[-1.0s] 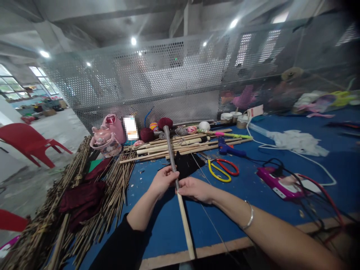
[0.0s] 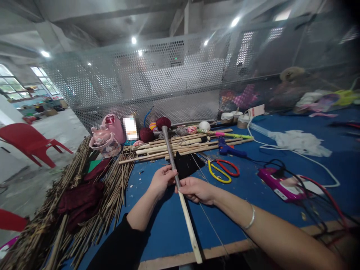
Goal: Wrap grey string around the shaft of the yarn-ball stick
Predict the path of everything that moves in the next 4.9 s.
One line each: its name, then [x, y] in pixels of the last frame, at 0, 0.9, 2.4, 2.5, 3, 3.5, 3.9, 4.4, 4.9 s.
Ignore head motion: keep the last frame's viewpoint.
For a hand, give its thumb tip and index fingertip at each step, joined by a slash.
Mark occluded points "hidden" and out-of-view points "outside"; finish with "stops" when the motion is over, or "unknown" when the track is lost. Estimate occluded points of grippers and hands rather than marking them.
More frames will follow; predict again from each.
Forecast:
left hand: [177, 170]/[178, 169] [180, 174]/[179, 171] [179, 173]/[177, 170] [179, 173]/[177, 168] [180, 175]/[179, 170] [181, 177]/[180, 170] stops

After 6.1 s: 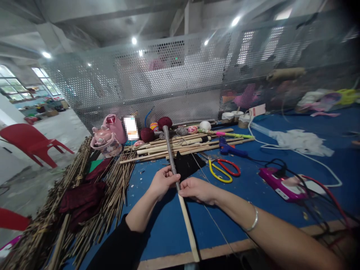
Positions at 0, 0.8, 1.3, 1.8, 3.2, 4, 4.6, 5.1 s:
thin grey string: [216, 224] [214, 222] [213, 220] [212, 220] [217, 223] [214, 224] [209, 226] [210, 228]
left hand: [181, 175]/[178, 173] [180, 172]/[180, 170] [181, 174]/[179, 172] [182, 176]/[182, 172] [166, 171]/[169, 169] [182, 169]/[180, 174] [179, 169]/[177, 171] [180, 168]/[179, 167]
right hand: [179, 193]/[186, 195] [179, 189]/[181, 193] [177, 191]/[184, 193] [176, 194]/[185, 194] [180, 184]/[186, 186] [178, 187]/[181, 191] [178, 189]/[179, 193] [178, 191]/[179, 194]

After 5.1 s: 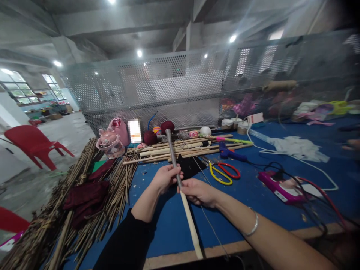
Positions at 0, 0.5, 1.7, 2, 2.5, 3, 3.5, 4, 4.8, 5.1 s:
thin grey string: [211, 225] [211, 227] [211, 228] [213, 229] [212, 226] [212, 226] [213, 227] [213, 228] [218, 227] [222, 230]
left hand: [182, 168]/[181, 168] [182, 169]/[182, 170] [182, 169]/[180, 169] [182, 170]/[181, 170] [184, 172]/[182, 169] [184, 175]/[183, 170] [183, 175]/[181, 170] [183, 175]/[182, 172] [184, 181]/[183, 171] [182, 183]/[187, 186]
right hand: [180, 189]/[181, 193] [180, 189]/[182, 193] [180, 191]/[183, 193] [181, 189]/[181, 193] [182, 189]/[181, 192] [181, 191]/[185, 193] [180, 193]/[186, 195] [180, 189]/[183, 191] [183, 191]/[186, 188] [186, 193]/[187, 191]

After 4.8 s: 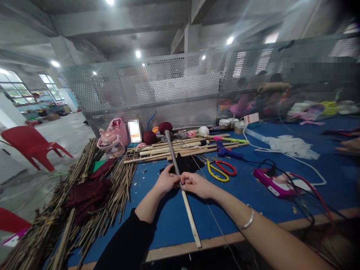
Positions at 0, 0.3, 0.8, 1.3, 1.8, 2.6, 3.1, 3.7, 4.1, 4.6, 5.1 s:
thin grey string: [215, 220] [219, 222] [221, 220] [222, 220] [222, 220] [216, 220] [209, 212] [212, 212] [212, 214] stops
left hand: [183, 178]/[182, 168] [181, 180]/[186, 182] [182, 192]/[187, 177] [180, 191]/[187, 180] [181, 188]/[188, 178] [183, 171]/[184, 169] [183, 170]/[183, 168] [182, 167]/[182, 169] [184, 170]/[182, 169] stops
right hand: [183, 188]/[185, 184] [185, 189]/[186, 188] [187, 193]/[186, 191] [186, 190]/[186, 191] [187, 192]/[191, 194] [181, 187]/[180, 192] [180, 187]/[186, 191] stops

